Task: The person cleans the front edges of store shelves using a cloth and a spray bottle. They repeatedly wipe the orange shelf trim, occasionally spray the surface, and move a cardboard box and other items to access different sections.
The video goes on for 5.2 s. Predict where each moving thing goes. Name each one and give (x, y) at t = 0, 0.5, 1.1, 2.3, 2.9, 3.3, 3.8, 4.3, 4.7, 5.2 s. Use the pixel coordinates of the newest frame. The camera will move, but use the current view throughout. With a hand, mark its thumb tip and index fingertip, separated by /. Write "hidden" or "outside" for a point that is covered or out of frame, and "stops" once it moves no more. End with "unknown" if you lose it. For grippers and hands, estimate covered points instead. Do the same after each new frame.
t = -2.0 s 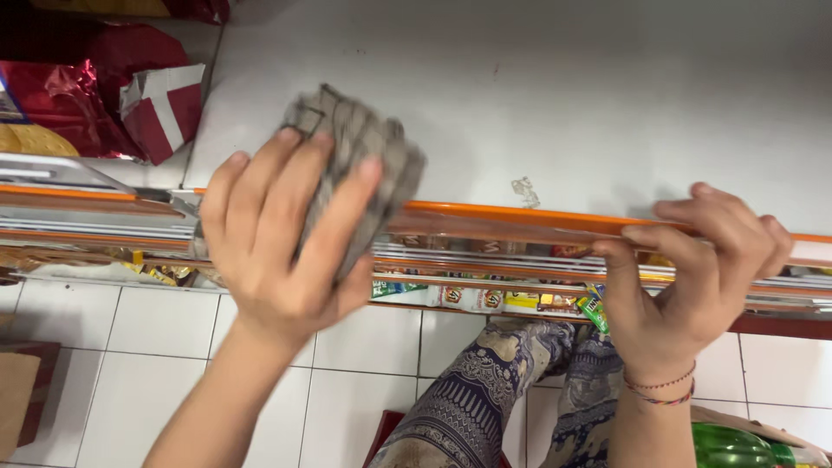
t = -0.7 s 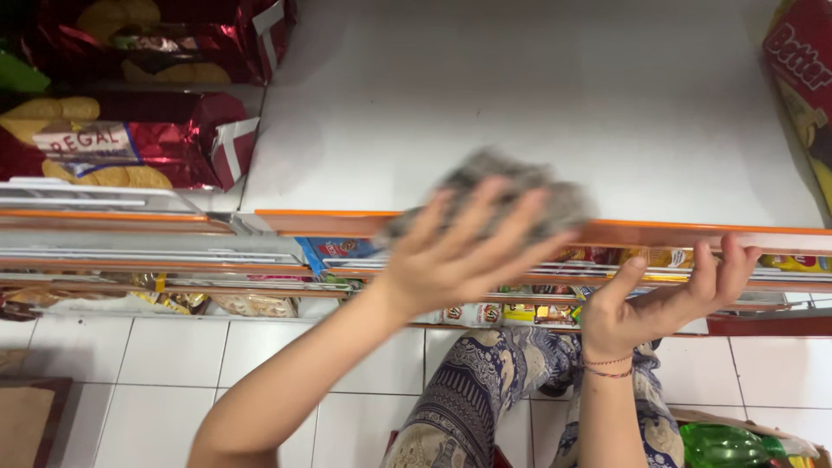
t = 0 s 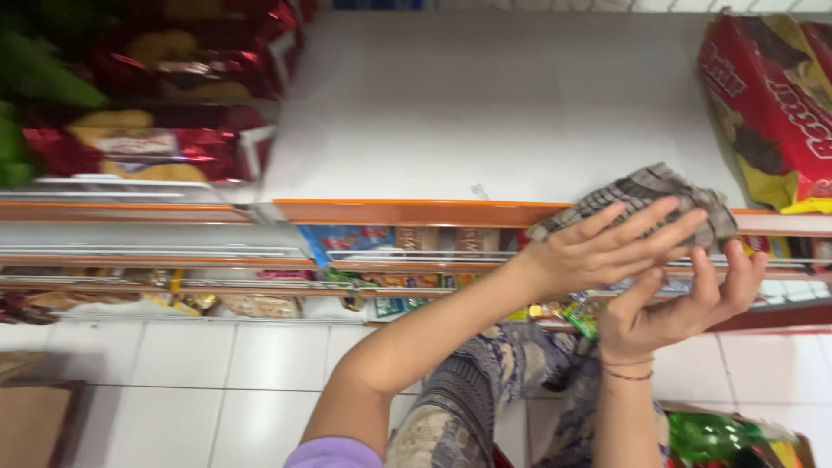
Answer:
grey checkered cloth: (643, 211) (384, 187) (393, 222) (775, 250) outside outside outside outside (642, 227) (413, 211)
left hand: (659, 259)/(693, 235) (414, 219)/(428, 193) (414, 235)/(434, 213) (806, 276)/outside outside outside outside outside (650, 260)/(703, 232) (417, 235)/(436, 201)
right hand: (662, 266)/(697, 245) (575, 222)/(581, 219) (568, 222)/(574, 237) outside outside outside outside outside (768, 323)/(786, 311) (613, 298)/(618, 283)

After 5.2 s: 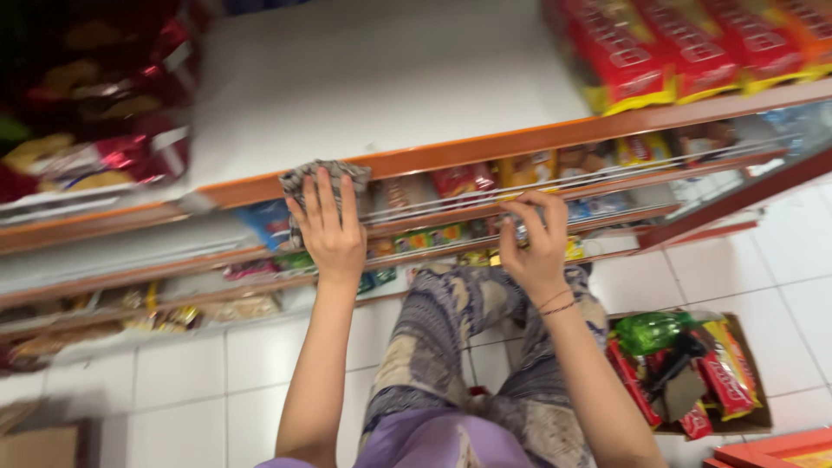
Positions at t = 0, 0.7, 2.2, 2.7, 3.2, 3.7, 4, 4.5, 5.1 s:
grey checkered cloth: (325, 189) (311, 242) (487, 218) (464, 236) (465, 237) (530, 217) (595, 203) (699, 179) (563, 210)
left hand: (337, 210)/(342, 174) (320, 263)/(323, 247) (503, 237)/(526, 216) (480, 246)/(505, 231) (486, 244)/(509, 228) (549, 228)/(576, 207) (619, 211)/(641, 189) (720, 187)/(754, 166) (575, 224)/(604, 202)
right hand: (511, 220)/(508, 205) (478, 282)/(474, 271) (585, 224)/(594, 213) (573, 175)/(585, 159) (560, 172)/(581, 154) (623, 195)/(628, 190) (660, 241)/(662, 235) (668, 251)/(670, 245) (644, 243)/(648, 238)

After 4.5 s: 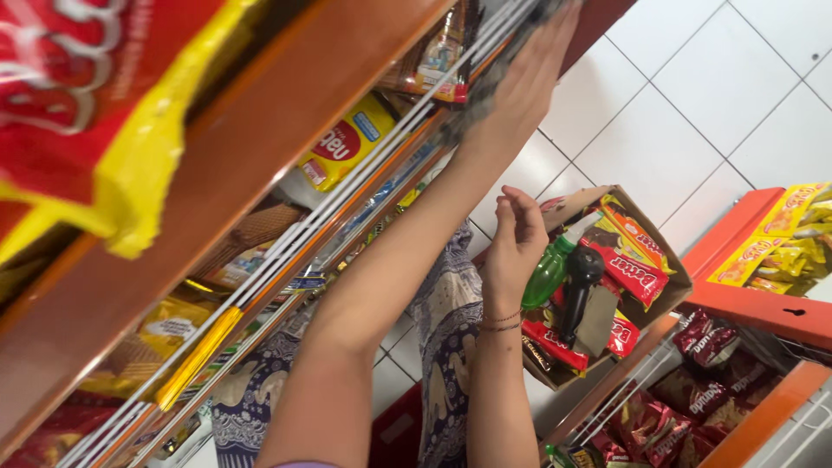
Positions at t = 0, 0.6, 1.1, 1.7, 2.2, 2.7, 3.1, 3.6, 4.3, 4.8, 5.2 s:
grey checkered cloth: (494, 78) (338, 253) (172, 428) outside outside outside outside outside outside outside outside
left hand: (525, 73)/(548, 24) (365, 262)/(375, 220) (203, 450)/(193, 413) outside outside outside outside outside outside outside outside
right hand: (506, 202)/(505, 191) (473, 210)/(474, 200) (302, 388)/(298, 377) (178, 466)/(107, 460) (238, 442)/(183, 438) (242, 449)/(172, 446) (243, 449)/(202, 455) outside outside outside outside

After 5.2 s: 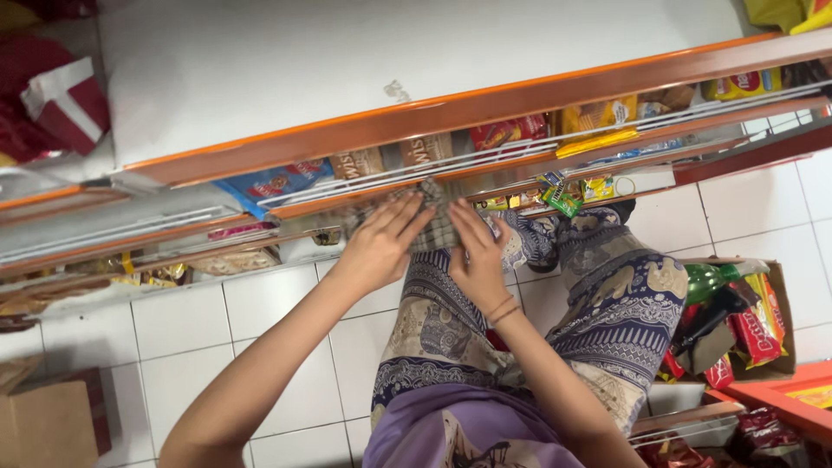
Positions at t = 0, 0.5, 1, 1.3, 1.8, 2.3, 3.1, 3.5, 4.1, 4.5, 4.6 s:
grey checkered cloth: (403, 218) (528, 189) (662, 163) (757, 142) outside outside (730, 419) (738, 387) stops
green spray bottle: (712, 279) (712, 279) (712, 279) (712, 279) (712, 279) (712, 279) (712, 279) (708, 326) (717, 337) (804, 356) (828, 370)
left hand: (400, 244)/(430, 204) (525, 202)/(564, 176) (657, 176)/(702, 147) (753, 158)/(809, 126) outside outside (664, 356)/(653, 344) (645, 337)/(643, 315) (698, 327)/(696, 309) (730, 349)/(747, 343) (747, 359)/(764, 350)
right hand: (464, 246)/(452, 207) (586, 234)/(595, 208) (681, 219)/(695, 204) (747, 217)/(767, 200) (767, 230)/(787, 217) (781, 273)/(803, 263) (738, 412)/(739, 417) (715, 391)/(740, 404) (679, 410)/(697, 411) (693, 399)/(708, 396) (695, 390)/(704, 382)

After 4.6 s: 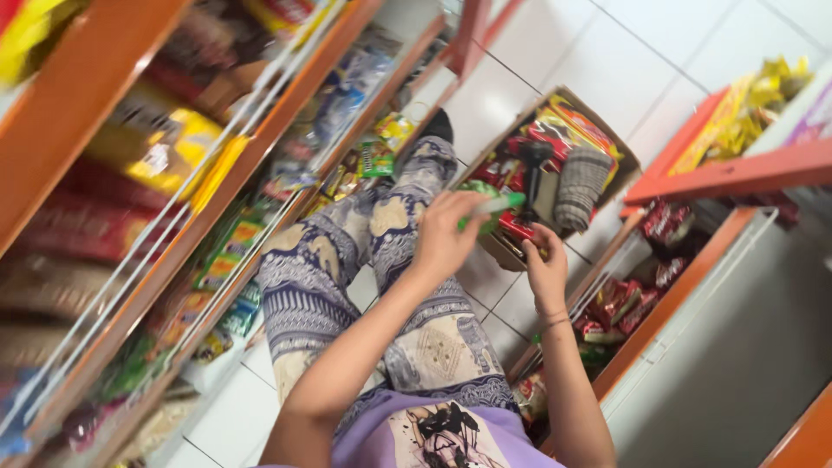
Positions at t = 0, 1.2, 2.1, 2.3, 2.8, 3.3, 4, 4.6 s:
grey checkered cloth: (581, 189) (581, 189) (581, 189) (581, 189) (581, 189) (581, 189) (574, 246) (564, 261)
green spray bottle: (481, 203) outside outside outside stops
cardboard box of snack packs: (543, 177) (543, 177) (543, 177) (543, 177) (543, 177) (543, 177) (539, 232) (530, 234)
left hand: (481, 216)/(484, 198) outside outside outside (239, 406)/(236, 384) (427, 345)/(433, 327) (483, 306)/(480, 309) (463, 283)/(460, 275)
right hand: (527, 241)/(532, 227) (115, 467)/(114, 448) outside outside (269, 367)/(254, 343) (542, 324)/(540, 306) (587, 198)/(592, 184) (591, 221)/(600, 221)

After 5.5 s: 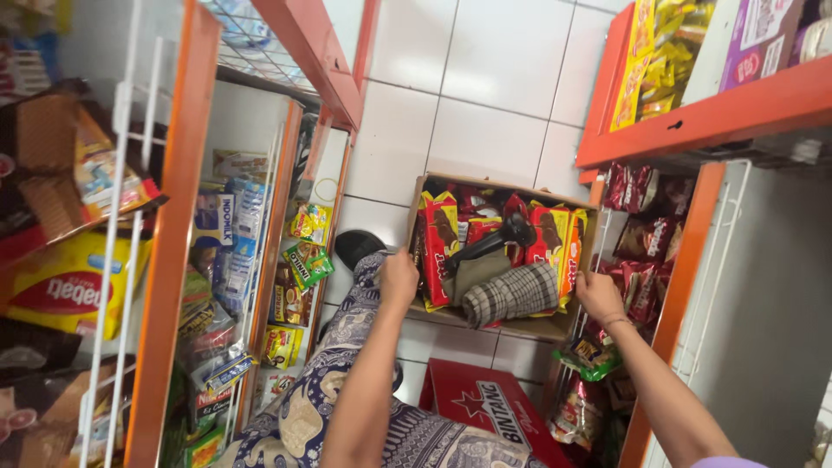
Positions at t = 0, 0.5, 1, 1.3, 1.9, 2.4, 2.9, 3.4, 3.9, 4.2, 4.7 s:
grey checkered cloth: (512, 294) (552, 355) outside outside outside outside outside outside outside outside outside
cardboard box of snack packs: (501, 255) (514, 280) (427, 374) outside (400, 417) outside outside outside outside outside outside
left hand: (409, 253)/(408, 256) (340, 326)/(340, 323) outside outside outside outside outside outside outside outside outside
right hand: (577, 269)/(581, 279) (671, 273)/(671, 291) (700, 256)/(676, 255) (569, 333)/(563, 333) (500, 417)/(517, 402) (592, 321)/(582, 304) outside outside outside outside outside/(220, 458)

